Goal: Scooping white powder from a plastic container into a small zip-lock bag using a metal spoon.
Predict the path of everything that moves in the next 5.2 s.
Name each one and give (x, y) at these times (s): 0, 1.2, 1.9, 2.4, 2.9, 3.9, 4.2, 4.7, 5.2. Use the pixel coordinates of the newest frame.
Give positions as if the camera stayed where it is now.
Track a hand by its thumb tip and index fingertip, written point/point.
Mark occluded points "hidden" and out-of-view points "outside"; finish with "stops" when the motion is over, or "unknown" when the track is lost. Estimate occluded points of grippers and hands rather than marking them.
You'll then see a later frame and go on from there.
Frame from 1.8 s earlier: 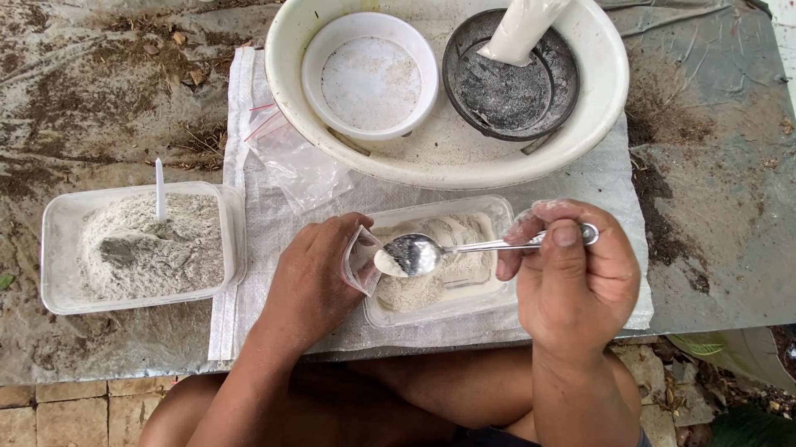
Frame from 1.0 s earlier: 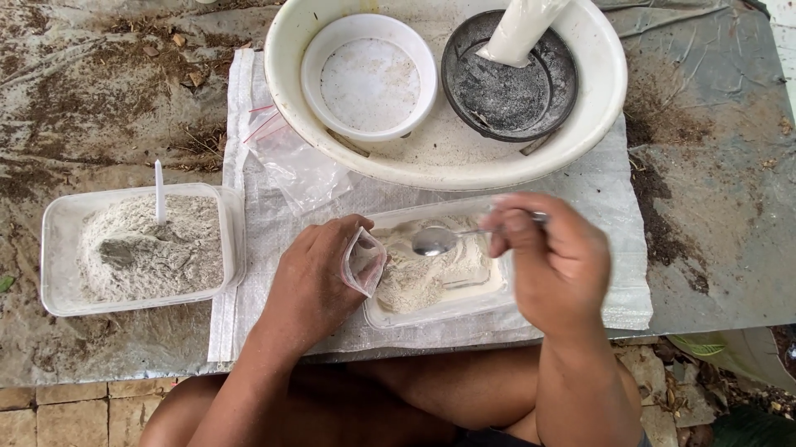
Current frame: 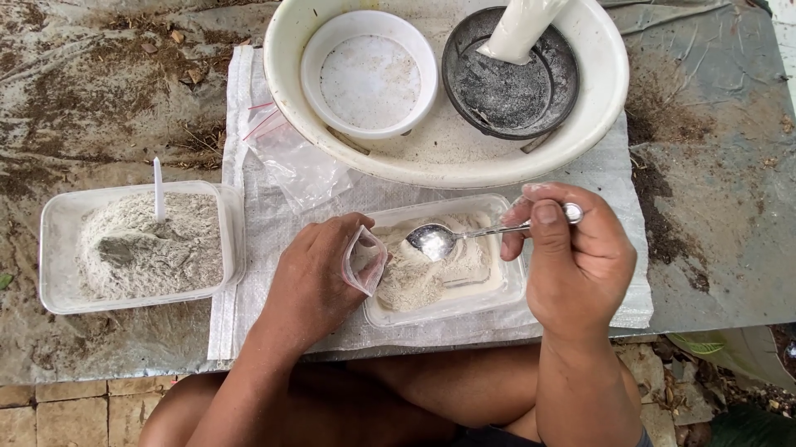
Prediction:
metal spoon: (485, 231) (470, 230) (453, 229) (478, 235) (449, 247) (461, 241) (455, 241) (428, 241) (418, 252)
left hand: (381, 264)/(369, 224) (381, 266)/(370, 226) (381, 266)/(370, 226) (380, 268)/(370, 226) (373, 284)/(370, 222) (382, 266)/(370, 224) stops
right hand: (539, 208)/(536, 196) (512, 216)/(506, 201) (481, 215)/(472, 205) (553, 219)/(544, 204) (505, 250)/(496, 225) (480, 262)/(480, 246) (456, 257)/(455, 242) (442, 277)/(436, 260) (441, 291)/(431, 269)

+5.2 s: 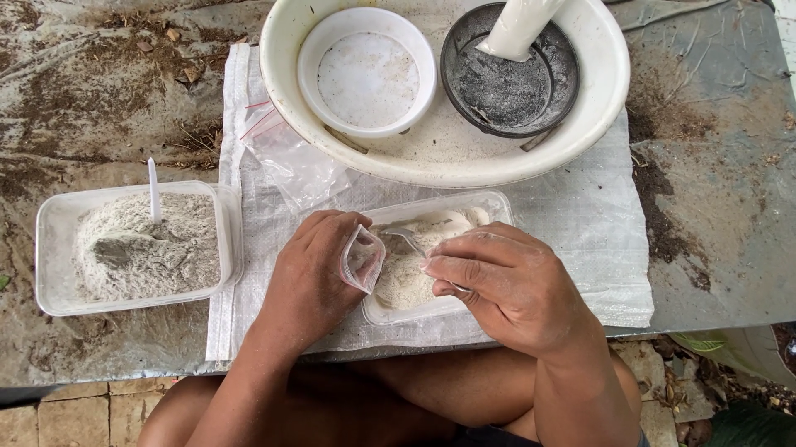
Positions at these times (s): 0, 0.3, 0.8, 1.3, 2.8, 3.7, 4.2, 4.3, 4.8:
metal spoon: (417, 250) (461, 230) (487, 223) (482, 227) (500, 224) (506, 238) (488, 242) (482, 241) (519, 231)
small zip-lock bag with red seal: (362, 260) (363, 260) (363, 258) (363, 258) (366, 260) (353, 247) (316, 239) (329, 242) (361, 245)
left hand: (376, 267)/(366, 226) (378, 263)/(369, 224) (379, 263)/(367, 223) (377, 261)/(366, 223) (382, 264)/(368, 223) (378, 255)/(363, 210) (344, 235)/(328, 206) (356, 242)/(341, 208) (385, 247)/(376, 215)
right hand: (440, 288)/(430, 267) (476, 246)/(478, 233) (510, 228)/(515, 210) (507, 225)/(513, 207) (560, 209)/(562, 190) (525, 246)/(531, 233) (544, 266)/(537, 261) (523, 266)/(517, 258) (653, 342)/(654, 338)

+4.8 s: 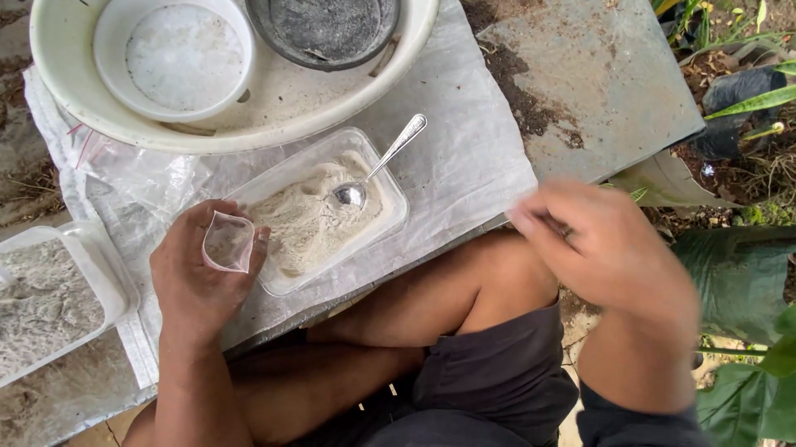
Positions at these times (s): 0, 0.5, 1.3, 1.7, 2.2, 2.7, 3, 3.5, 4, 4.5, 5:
metal spoon: (379, 164) (379, 164) (379, 164) (379, 164) (379, 164) (379, 164) (379, 164) (379, 164) (379, 164) (355, 166) (321, 172)
small zip-lock bag with red seal: (229, 242) (225, 245) (221, 248) (222, 248) (226, 252) (236, 248) (246, 251) (247, 247) (255, 242) stops
left hand: (260, 234)/(230, 206) (257, 234)/(229, 211) (258, 239)/(224, 215) (258, 241)/(227, 216) (266, 244)/(231, 216) (273, 240)/(238, 208) (281, 243)/(245, 215) (282, 244)/(246, 208) (287, 241)/(256, 210) stops
right hand: (520, 222)/(521, 218) (543, 236)/(529, 231) (540, 222)/(533, 208) (531, 222)/(529, 196) (540, 226)/(538, 199) (565, 251)/(553, 247) (520, 260)/(526, 236) (490, 291)/(488, 246) (565, 239)/(575, 213) (362, 146)/(360, 135) (341, 187)/(320, 183)

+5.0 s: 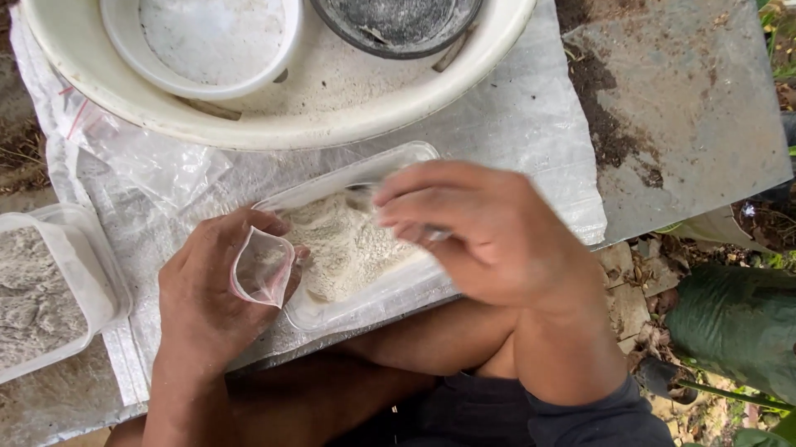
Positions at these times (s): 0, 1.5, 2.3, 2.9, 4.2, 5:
metal spoon: (371, 192) (434, 242) (407, 245) (412, 233) (390, 211) (389, 204)
small zip-lock bag with red seal: (264, 267) (263, 274) (267, 276) (153, 291) (270, 297) (260, 288)
left hand: (303, 263)/(272, 219) (305, 267)/(273, 226) (308, 268)/(273, 226) (177, 270)/(147, 250) (316, 272)/(275, 245) (320, 271)/(262, 228)
right hand: (398, 222)/(376, 220) (424, 222)/(397, 203) (377, 267)/(386, 263) (383, 256)/(384, 224) (418, 191)/(429, 129) (419, 169)/(423, 105)

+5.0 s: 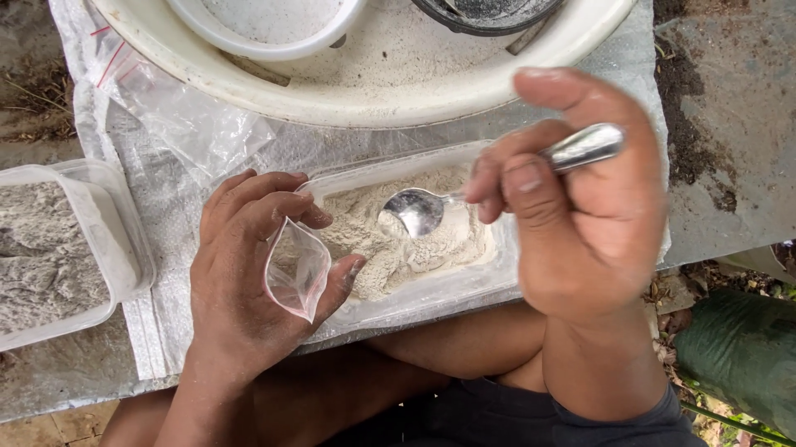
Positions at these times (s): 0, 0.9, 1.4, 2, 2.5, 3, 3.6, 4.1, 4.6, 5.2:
metal spoon: (463, 195) (337, 283) (441, 217) (373, 204) (420, 192) (316, 279) (372, 211) (374, 205) (370, 272) (331, 286)
small zip-lock bag with red seal: (297, 269) (314, 270) (300, 264) (280, 265) (282, 264) (291, 263) (281, 259) (285, 261) (282, 265) (276, 271)
left hand: (360, 256)/(307, 203) (365, 261)/(316, 205) (330, 266)/(298, 215) (317, 257)/(275, 204) (316, 258)/(275, 203) (322, 273)/(287, 207) (314, 257)/(281, 208) (314, 261)/(286, 210) (322, 280)/(289, 211) (327, 278)/(285, 228)
right hand: (510, 158)/(530, 79) (366, 342)/(368, 325) (530, 203)/(592, 145) (401, 192)/(406, 152) (480, 164)/(516, 98) (359, 325)/(356, 322) (407, 195)/(412, 174) (409, 187)/(407, 151) (445, 291)/(493, 220) (402, 360)/(408, 356)

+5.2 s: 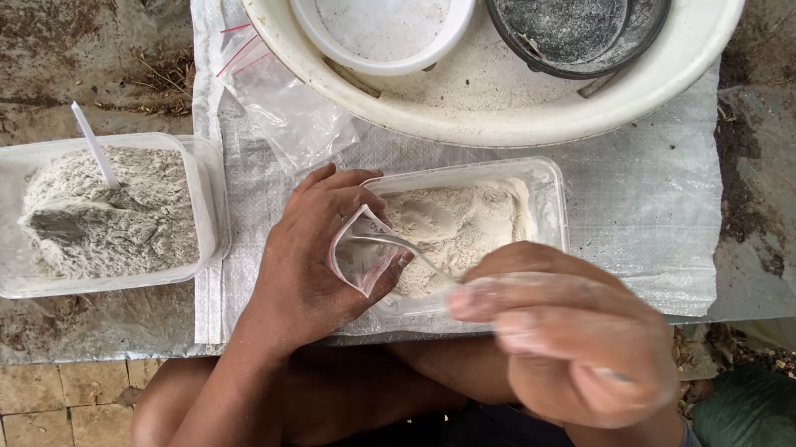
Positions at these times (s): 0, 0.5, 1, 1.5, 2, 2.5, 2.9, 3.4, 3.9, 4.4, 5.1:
metal spoon: (435, 267) (484, 202) (465, 203) (520, 239) (532, 238) (466, 198) (492, 195) (430, 268) (492, 181) (496, 203) (496, 203)
small zip-lock bag with red seal: (366, 252) (366, 245) (366, 245) (367, 246) (372, 247) (368, 246) (368, 247) (371, 248) (255, 248) (327, 216) (421, 207)
left hand: (406, 267)/(382, 215) (395, 250)/(379, 198) (390, 247)/(377, 195) (389, 254)/(379, 194) (393, 251)/(379, 193) (392, 251)/(381, 198) (395, 253)/(379, 198) (391, 261)/(385, 205) (303, 218)/(294, 195) (404, 205)/(333, 146) (424, 302)/(418, 227)
right hand: (491, 342)/(504, 336) (521, 204)/(533, 187) (491, 198)/(501, 176) (628, 253)/(665, 201) (623, 271)/(662, 232) (490, 208)/(499, 180) (534, 185)/(545, 156) (477, 322)/(496, 315) (512, 164)/(557, 117) (396, 302)/(404, 226) (470, 237)/(469, 214)

